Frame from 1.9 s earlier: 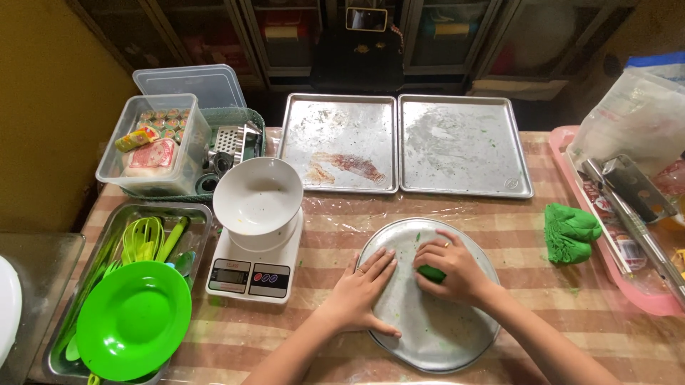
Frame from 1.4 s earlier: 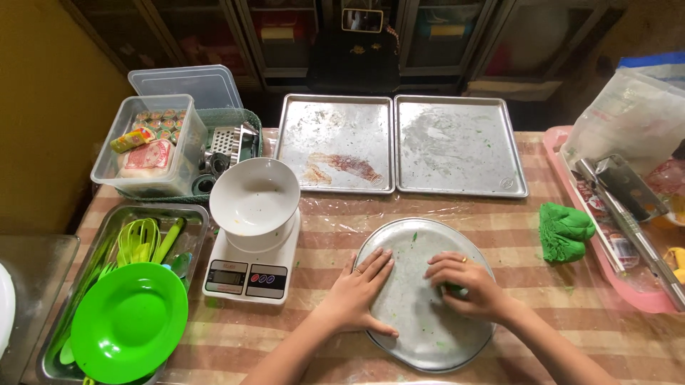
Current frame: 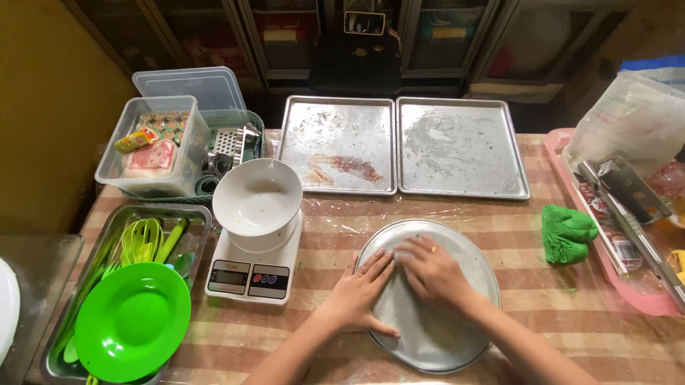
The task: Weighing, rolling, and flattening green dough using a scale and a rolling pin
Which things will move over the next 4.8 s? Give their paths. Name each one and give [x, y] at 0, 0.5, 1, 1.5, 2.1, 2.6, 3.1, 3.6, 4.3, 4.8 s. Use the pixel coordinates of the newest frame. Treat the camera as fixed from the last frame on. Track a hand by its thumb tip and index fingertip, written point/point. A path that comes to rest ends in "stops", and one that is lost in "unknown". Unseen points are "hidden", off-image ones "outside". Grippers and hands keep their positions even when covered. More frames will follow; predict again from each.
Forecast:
small green dough ball: hidden [435, 259] [440, 278] [423, 297] [432, 279] [422, 288] [431, 265] [435, 264] [431, 270] [427, 275]
right hand: [406, 267]/[397, 259] [425, 239]/[413, 229] [427, 284]/[418, 265] [406, 296]/[405, 289] [418, 283]/[417, 269] [408, 275]/[417, 281] [424, 254]/[423, 251] [423, 241]/[425, 231] [388, 262]/[385, 249] [415, 261]/[408, 248]

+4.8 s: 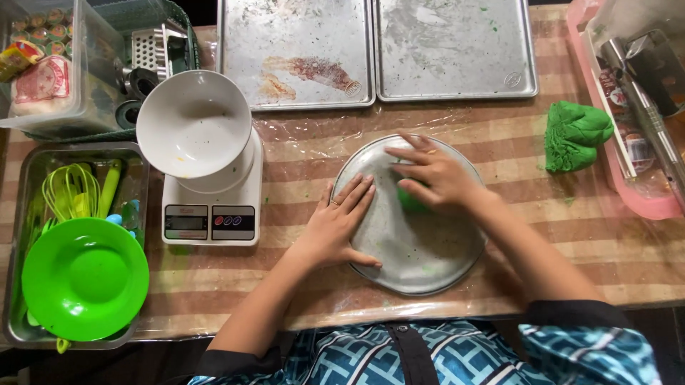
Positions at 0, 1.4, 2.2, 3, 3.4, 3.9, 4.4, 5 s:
small green dough ball: [413, 198] [427, 208] [427, 208] [427, 208] [427, 208] [427, 208] [427, 208] [433, 210]
right hand: [399, 185]/[391, 170] [400, 162]/[405, 152] [568, 157]/[592, 147] [559, 155]/[559, 156] [557, 157]/[589, 133] [561, 161]/[576, 132] [457, 173]/[471, 143] [431, 202]/[419, 185]

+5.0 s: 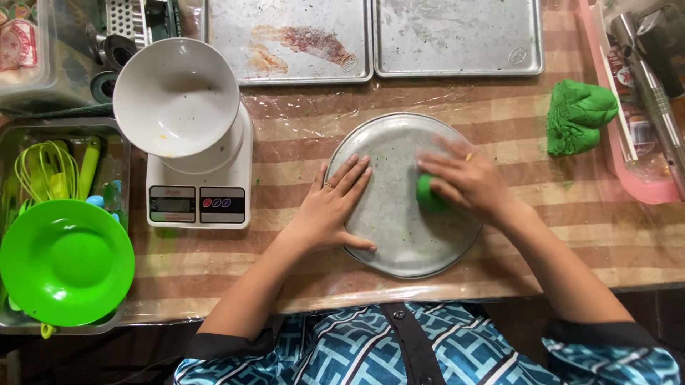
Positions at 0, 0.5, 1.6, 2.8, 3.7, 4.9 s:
small green dough ball: [430, 191] [411, 217] [397, 201] stops
steel rolling pin: [655, 103] [655, 103] [643, 97] [407, 208] [406, 207] [398, 201]
left hand: [372, 252]/[370, 171] [373, 251]/[370, 171] [375, 251]/[370, 170] [369, 220]/[342, 209] [371, 221]/[346, 208] [342, 172]/[336, 180]
right hand: [429, 183]/[417, 165] [396, 219]/[391, 205] [647, 143]/[665, 124] [460, 217]/[469, 201] [460, 215]/[465, 198] [458, 211]/[457, 192]

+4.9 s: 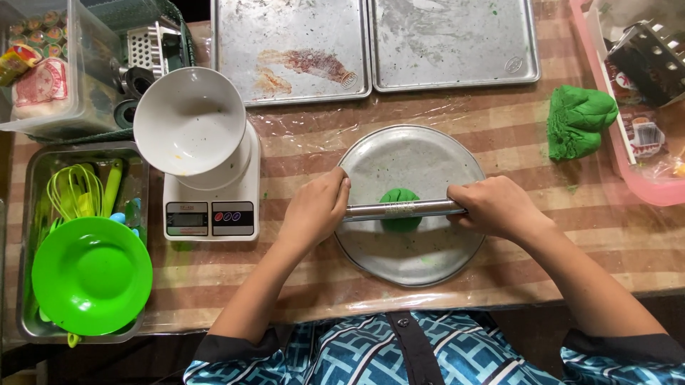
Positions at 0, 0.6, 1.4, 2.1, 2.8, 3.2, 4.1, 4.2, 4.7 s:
steel rolling pin: [402, 210] [401, 207] [402, 210] [404, 216] [407, 228] [406, 234] [407, 247] [407, 248] [402, 218]
left hand: [347, 183]/[342, 192] [334, 183]/[342, 183] [347, 175]/[342, 165] [357, 196]/[353, 172] [373, 223]/[362, 186] [375, 234]/[365, 195] [377, 262]/[368, 224] [377, 265]/[367, 225] [361, 175]/[330, 149]
right hand: [465, 219]/[462, 200] [465, 207]/[464, 197] [450, 181]/[450, 157] [440, 223]/[439, 174] [438, 235]/[435, 189] [444, 240]/[440, 199] [448, 265]/[446, 221] [448, 264]/[446, 221] [435, 192]/[443, 152]

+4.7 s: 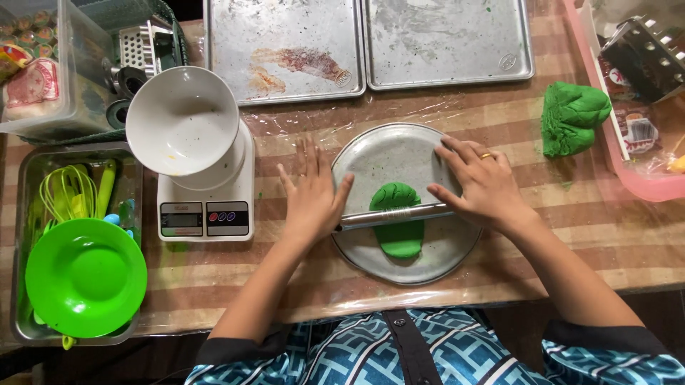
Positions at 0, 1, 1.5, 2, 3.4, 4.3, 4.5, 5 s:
small green dough ball: [397, 220] [398, 219] [396, 208] [393, 199] [390, 218] stops
steel rolling pin: [397, 215] [398, 207] [390, 191] [389, 181] [386, 197] [387, 215] stops
round metal tray: [406, 203] [406, 203] [402, 193] [401, 185] [402, 208] stops
left hand: [356, 173]/[325, 147] [380, 226]/[365, 180] [374, 197]/[347, 190] [383, 181]/[354, 144] [365, 181]/[349, 159] [366, 225]/[359, 188] [334, 192]/[326, 153] [345, 191]/[328, 156]
right hand: [430, 189]/[438, 149] [438, 208]/[443, 192] [429, 186]/[449, 178] [424, 161]/[451, 164] [416, 184]/[423, 143] [428, 222]/[430, 180] [436, 199]/[430, 162] [431, 195]/[432, 149]

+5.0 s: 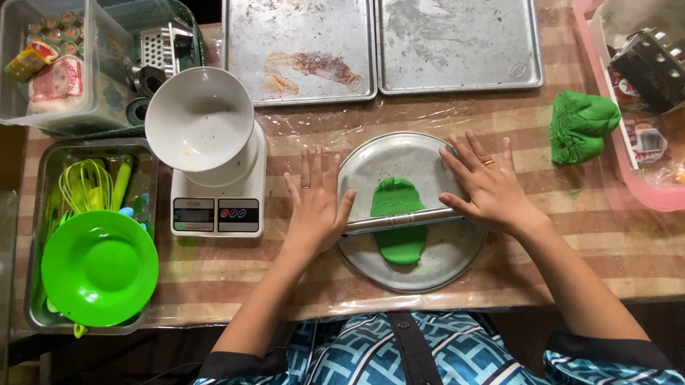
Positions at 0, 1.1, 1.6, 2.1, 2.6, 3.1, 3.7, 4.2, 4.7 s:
steel rolling pin: [399, 220] [401, 228] [396, 191] [396, 201] [394, 193] [396, 191] [395, 182] [395, 184] [399, 203]
left hand: [354, 192]/[338, 158] [368, 206]/[333, 164] [339, 101]/[293, 70] [357, 194]/[327, 154] [349, 157]/[338, 121] [363, 189]/[346, 160] [349, 153]/[347, 147] [352, 162]/[346, 143] [361, 202]/[354, 172]
right hand: [439, 199]/[440, 154] [431, 207]/[439, 166] [432, 111]/[449, 76] [431, 200]/[443, 158] [424, 164]/[434, 135] [428, 172]/[438, 141] [426, 158]/[436, 141] [424, 166]/[431, 137] [428, 209]/[443, 160]

